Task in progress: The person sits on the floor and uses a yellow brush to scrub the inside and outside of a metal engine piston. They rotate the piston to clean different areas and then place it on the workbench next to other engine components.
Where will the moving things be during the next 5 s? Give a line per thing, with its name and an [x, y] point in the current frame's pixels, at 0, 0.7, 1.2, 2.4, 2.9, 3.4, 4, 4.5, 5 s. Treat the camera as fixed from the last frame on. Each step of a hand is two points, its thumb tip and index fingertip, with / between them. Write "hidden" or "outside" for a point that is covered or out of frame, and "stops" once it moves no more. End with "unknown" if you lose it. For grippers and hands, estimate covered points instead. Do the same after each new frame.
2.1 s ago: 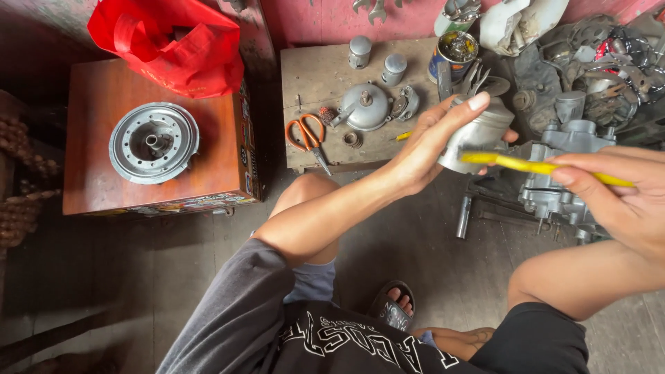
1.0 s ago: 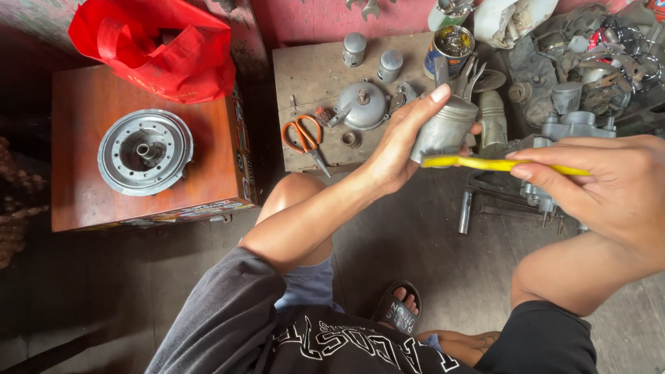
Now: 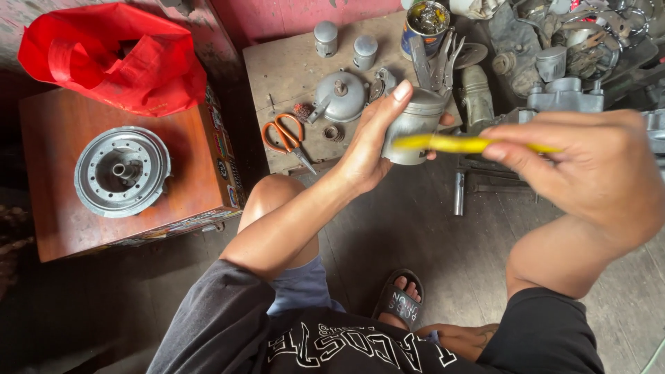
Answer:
large silver metal piston: [415, 126] [411, 126] [407, 125] [403, 125] [400, 123] [401, 128] [407, 140] [410, 142] [397, 136]
yellow brush: [476, 145] [473, 137] [479, 132] [461, 152] [453, 156] [477, 125] [476, 115] [451, 138] [474, 120]
left hand: [407, 87]/[442, 109] [400, 87]/[411, 103] [393, 84]/[411, 102] [386, 88]/[398, 99] [382, 86]/[395, 98] [384, 85]/[416, 99] [392, 101]/[405, 113] [385, 96]/[423, 112] [384, 100]/[425, 117]
right hand: [488, 150]/[487, 131] [486, 134]/[486, 124] [491, 127]/[494, 118] [473, 159]/[472, 145] [464, 165]/[461, 150] [484, 120]/[486, 113] [488, 115]/[488, 108] [462, 131]/[461, 131] [481, 116]/[484, 108]

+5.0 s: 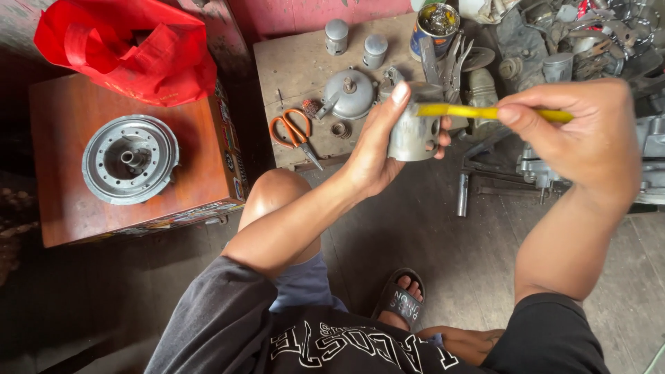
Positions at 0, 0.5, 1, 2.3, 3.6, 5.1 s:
large silver metal piston: [416, 125] [418, 121] [435, 127] [414, 109] [395, 148] hidden
yellow brush: [490, 113] [507, 111] [502, 119] [489, 103] hidden hidden
left hand: [406, 88]/[444, 107] [404, 74]/[446, 97] [432, 87]/[464, 112] [402, 64]/[445, 75] [399, 164]/[393, 133] unknown
right hand: [498, 110]/[500, 102] [514, 107]/[519, 99] [512, 118]/[514, 116] [497, 101]/[496, 105] unknown

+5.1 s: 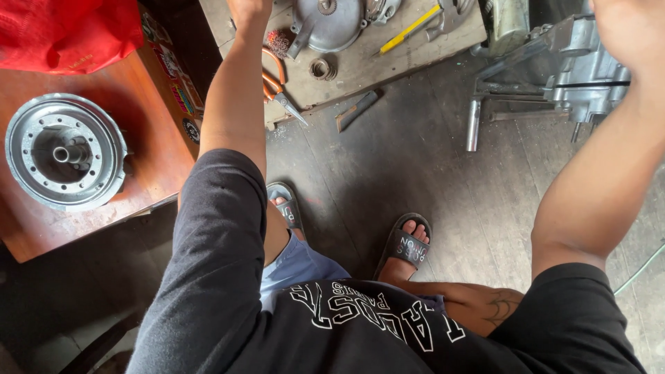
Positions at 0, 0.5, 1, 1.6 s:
yellow brush: hidden hidden [495, 17] [480, 26]

